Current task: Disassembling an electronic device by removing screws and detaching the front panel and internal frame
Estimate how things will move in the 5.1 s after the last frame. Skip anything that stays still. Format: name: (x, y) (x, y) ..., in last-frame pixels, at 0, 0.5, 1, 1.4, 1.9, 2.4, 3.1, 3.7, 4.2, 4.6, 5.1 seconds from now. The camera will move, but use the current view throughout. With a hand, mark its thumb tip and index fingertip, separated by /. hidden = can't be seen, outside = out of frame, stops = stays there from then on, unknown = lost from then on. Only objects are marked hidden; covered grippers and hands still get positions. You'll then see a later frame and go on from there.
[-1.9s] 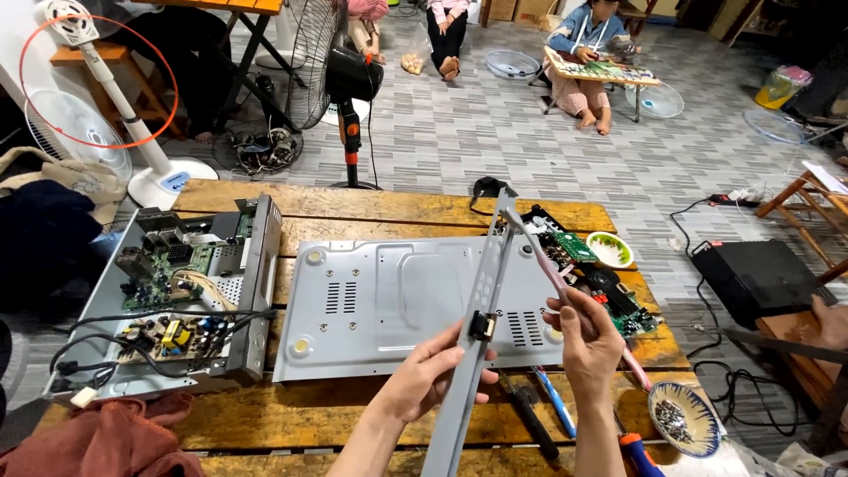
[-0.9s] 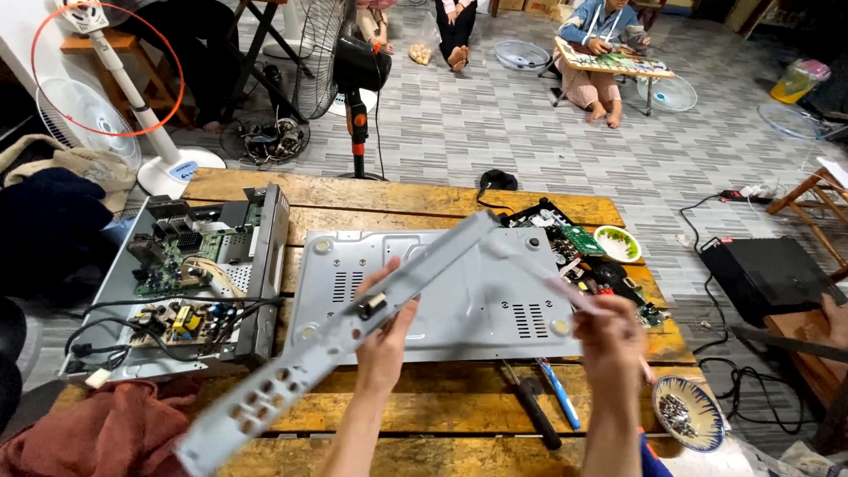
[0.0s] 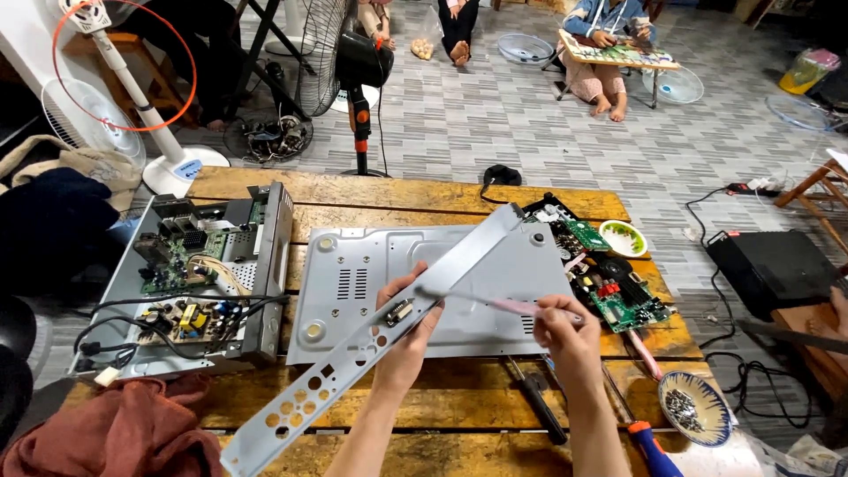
long perforated grey metal panel: (387, 325) (389, 325) (392, 327) (395, 330) (409, 321) (408, 320) (419, 327) (409, 316) (404, 311) (415, 312) (436, 327)
pink toothbrush: (506, 305) (572, 267) (572, 265) (577, 278) (475, 330) (494, 326) (520, 302) (591, 279) (656, 268) (666, 291) (529, 332)
left hand: (442, 305)/(413, 280) (448, 307)/(418, 283) (440, 310)/(419, 286) (447, 314)/(425, 288) (459, 317)/(440, 287) (460, 317)/(441, 289) (472, 331)/(459, 290) (457, 317)/(438, 290) (450, 316)/(435, 289) (434, 302)/(432, 290) (447, 310)/(445, 300)
right hand: (545, 312)/(543, 306) (592, 288)/(599, 280) (595, 292)/(597, 283) (607, 301)/(604, 300) (521, 333)/(516, 329) (535, 327)/(535, 321) (565, 304)/(562, 305) (622, 297)/(620, 299) (621, 308)/(620, 294) (617, 297)/(612, 321) (520, 366)/(499, 342)

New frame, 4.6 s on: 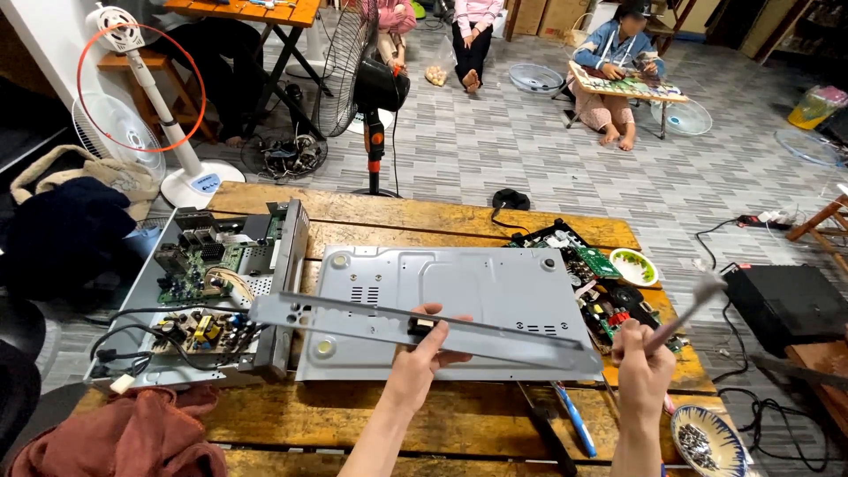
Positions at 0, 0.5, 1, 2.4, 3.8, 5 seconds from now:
long perforated grey metal panel: (424, 333) (444, 349) (468, 335) (615, 327) (627, 357) (627, 357)
pink toothbrush: (676, 322) (538, 358) (533, 355) (641, 348) (631, 343) (590, 437)
grey metal base plate: (447, 310) (447, 310) (447, 310) (447, 310) (444, 309) (451, 292)
left hand: (444, 323)/(442, 311) (456, 332)/(454, 322) (460, 334)/(457, 315) (503, 377)/(509, 389) (460, 360)/(460, 359) (461, 360)/(462, 361)
right hand: (627, 326)/(622, 350) (528, 392)/(507, 367) (515, 382)/(498, 375) (646, 374)/(647, 370) (639, 366)/(643, 357) (596, 452)/(589, 420)

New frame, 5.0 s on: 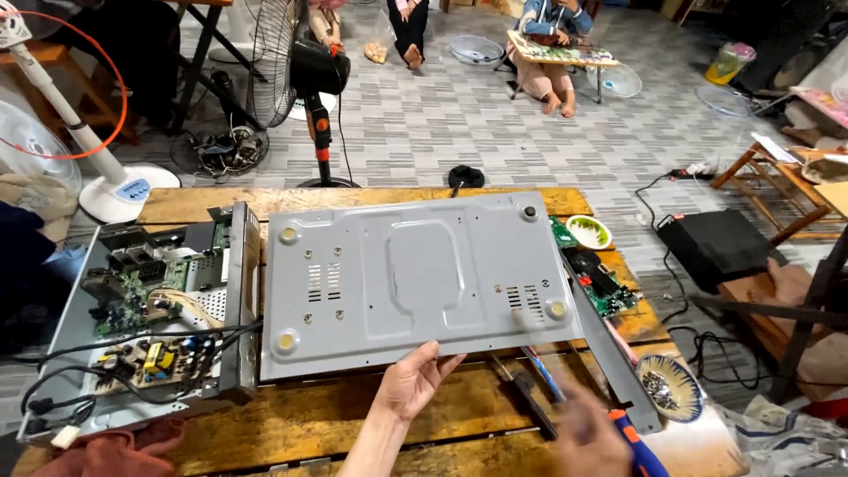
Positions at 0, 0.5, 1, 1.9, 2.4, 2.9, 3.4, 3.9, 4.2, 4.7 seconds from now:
pink toothbrush: (563, 400) (579, 340) (478, 300) (557, 327) (621, 356) (690, 390) (662, 400) (688, 373) (655, 361) (577, 374)
grey metal base plate: (416, 281) (415, 280) (415, 275) (411, 278) (411, 239) (349, 205) (158, 139) (375, 243) (458, 330) (432, 352)
left hand: (434, 346)/(435, 346) (435, 347)/(429, 350) (440, 350)/(455, 341) (432, 344)/(428, 347) (414, 324)/(430, 333) (376, 285)/(404, 313) (219, 219)/(203, 216) (316, 264)/(324, 240) (374, 332)/(395, 325) (326, 346)/(326, 317)
right hand: (570, 413)/(561, 384) (577, 353)/(580, 323) (498, 324)/(496, 297) (571, 372)/(574, 343) (599, 383)/(595, 372) (599, 396)/(609, 387) (550, 427)/(541, 407) (613, 355)/(538, 348) (601, 366)/(546, 346) (517, 400)/(509, 386)

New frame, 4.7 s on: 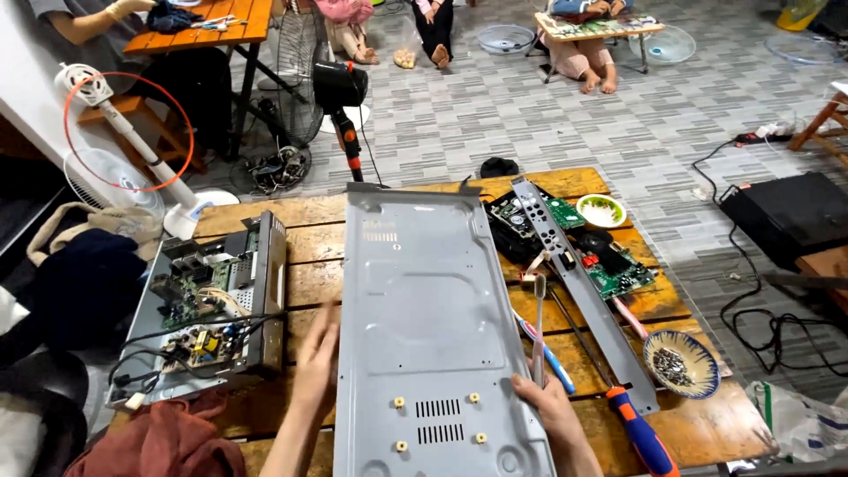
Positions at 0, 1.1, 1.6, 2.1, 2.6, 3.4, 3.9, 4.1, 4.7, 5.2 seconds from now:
long perforated grey metal panel: (578, 281) (578, 281) (578, 281) (578, 281) (578, 281) (578, 281) (578, 281) (578, 281) (578, 281) (561, 255)
pink toothbrush: (538, 338) (388, 308) (495, 327) (514, 318) (485, 345) stops
grey metal base plate: (431, 331) (400, 325) (365, 315) (364, 317) (382, 315) (460, 129) (456, 275) (466, 267) (426, 221) (421, 234)
left hand: (333, 327)/(333, 303) (315, 341)/(354, 333) (287, 337)/(322, 331) (289, 345)/(317, 340) (321, 355)/(345, 350) (294, 321)/(345, 300) (285, 324)/(327, 313) (332, 329)/(344, 331) (334, 319)/(341, 302) (340, 308)/(355, 300)
right hand: (516, 375)/(515, 363) (454, 321)/(437, 298) (532, 355)/(526, 327) (543, 331)/(551, 322) (470, 347)/(463, 335) (588, 204)/(564, 179) (562, 283)/(536, 268) (560, 271)/(532, 260) (584, 275)/(592, 256) (572, 306)/(597, 278)

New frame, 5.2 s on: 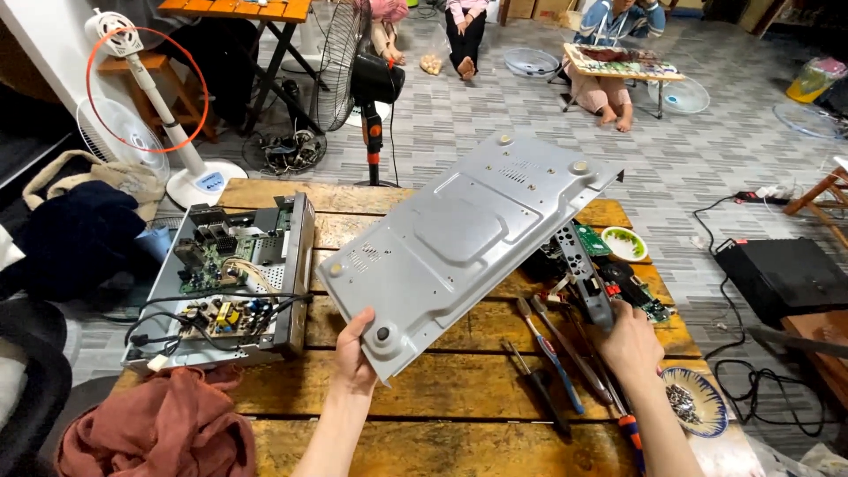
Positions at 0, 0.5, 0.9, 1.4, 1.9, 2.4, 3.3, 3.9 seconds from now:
long perforated grey metal panel: (587, 281) (587, 280) (597, 283) (646, 296) (710, 328) (702, 331) (580, 313) (589, 318)
grey metal base plate: (461, 238) (459, 243) (459, 243) (457, 238) (456, 240) (458, 248) (444, 259) (461, 267)
left hand: (372, 299)/(384, 294) (376, 299)/(386, 295) (376, 293)/(385, 291) (376, 302)/(375, 286) (381, 302)/(380, 285) (387, 308)/(391, 294) (419, 336)/(423, 332) (390, 343)/(387, 322)
right hand: (589, 332)/(616, 308) (594, 325)/(614, 307) (608, 326)/(625, 305) (683, 367)/(688, 346) (756, 407)/(747, 395) (732, 404)/(731, 385) (546, 307)/(549, 307) (567, 302)/(561, 305)

